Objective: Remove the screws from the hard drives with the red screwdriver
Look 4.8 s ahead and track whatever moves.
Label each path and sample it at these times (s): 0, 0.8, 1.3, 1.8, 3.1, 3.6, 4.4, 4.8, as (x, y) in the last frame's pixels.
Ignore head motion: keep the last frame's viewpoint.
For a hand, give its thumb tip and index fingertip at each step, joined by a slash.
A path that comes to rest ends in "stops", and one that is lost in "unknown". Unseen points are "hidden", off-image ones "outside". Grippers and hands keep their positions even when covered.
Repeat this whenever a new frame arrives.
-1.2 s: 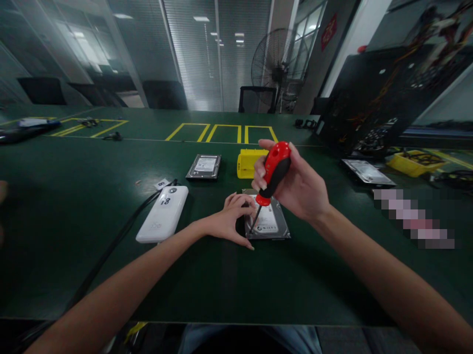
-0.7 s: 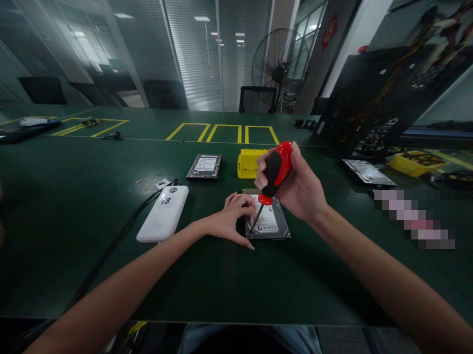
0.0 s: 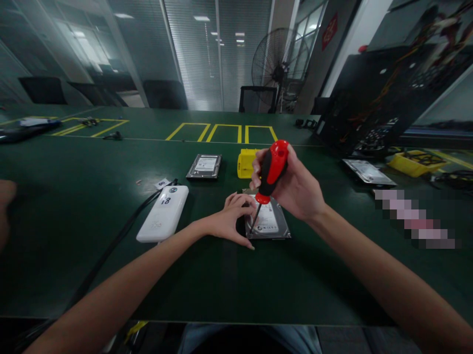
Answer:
red and black screwdriver: (269, 181) (275, 183) (275, 180) (290, 185) (289, 187) (296, 189) (311, 179) (310, 178)
left hand: (251, 251)/(254, 225) (252, 252)/(255, 224) (251, 252)/(255, 225) (249, 251)/(255, 226) (250, 244)/(254, 229) (249, 247)/(254, 229) (250, 239)/(252, 232) (252, 239)/(250, 232)
right hand: (287, 148)/(262, 157) (291, 155)/(271, 166) (276, 158)/(269, 163) (303, 167)/(284, 160) (304, 174)/(302, 155) (294, 184)/(307, 165) (323, 158)/(324, 149) (318, 159)/(321, 153)

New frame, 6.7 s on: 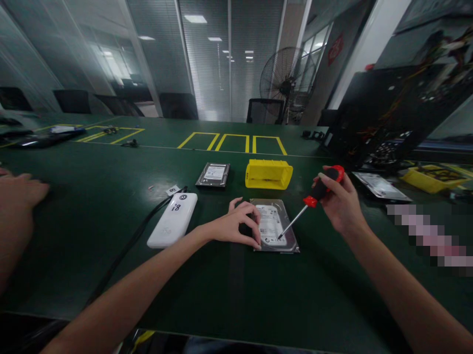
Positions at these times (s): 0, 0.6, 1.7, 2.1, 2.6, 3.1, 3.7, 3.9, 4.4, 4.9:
red and black screwdriver: (317, 194) (317, 194) (300, 202) (293, 199) (269, 195) (270, 191) stops
left hand: (258, 249)/(259, 244) (259, 248)/(259, 243) (257, 260)/(261, 242) (257, 260)/(260, 242) (256, 260)/(259, 243) (260, 249)/(261, 243) (260, 223)/(259, 234) (258, 232)/(257, 238) (255, 252)/(259, 244) (254, 252)/(257, 243)
right hand: (321, 177)/(326, 168) (322, 177)/(325, 168) (300, 194)/(312, 165) (295, 193)/(299, 159) (285, 162)/(266, 170) (291, 152)/(261, 166) (278, 161)/(266, 169) (285, 157)/(260, 169) (280, 162)/(255, 170) (286, 156)/(257, 171)

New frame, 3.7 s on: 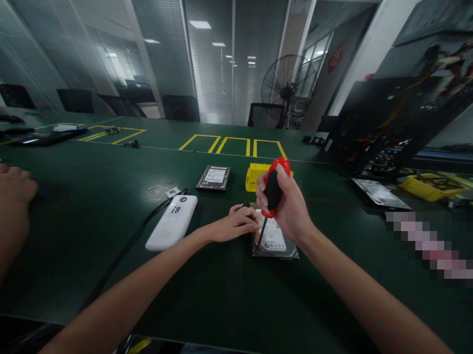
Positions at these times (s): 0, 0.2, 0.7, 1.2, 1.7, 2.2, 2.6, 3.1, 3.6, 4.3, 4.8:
left hand: (260, 228)/(258, 239) (258, 238)/(257, 243) (255, 258)/(258, 250) (253, 258)/(257, 249) (255, 256)/(258, 250) (261, 256)/(260, 249) (260, 257)/(258, 249) (258, 249)/(258, 247) (259, 240)/(260, 239) (260, 230)/(259, 242) (259, 235)/(257, 243)
right hand: (280, 168)/(268, 175) (287, 165)/(262, 175) (282, 169)/(257, 176) (288, 163)/(259, 176) (286, 164)/(255, 176) (281, 169)/(262, 174) (296, 162)/(266, 171) (299, 160)/(269, 170) (292, 169)/(273, 179) (286, 170)/(269, 190) (280, 173)/(269, 188)

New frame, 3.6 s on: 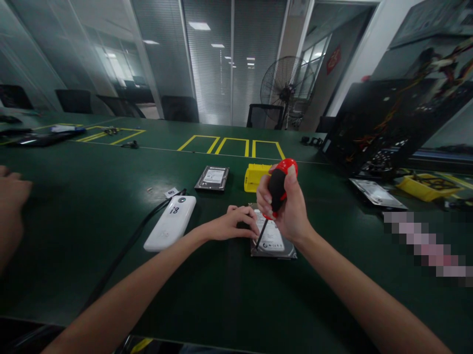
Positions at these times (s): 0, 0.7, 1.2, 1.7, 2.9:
left hand: (257, 239)/(258, 239) (258, 230)/(257, 241) (258, 235)/(255, 243) (254, 255)/(256, 249) (254, 249)/(254, 246)
right hand: (289, 169)/(270, 179) (283, 170)/(266, 189) (276, 172)/(266, 188) (293, 165)/(274, 184) (301, 161)/(279, 179)

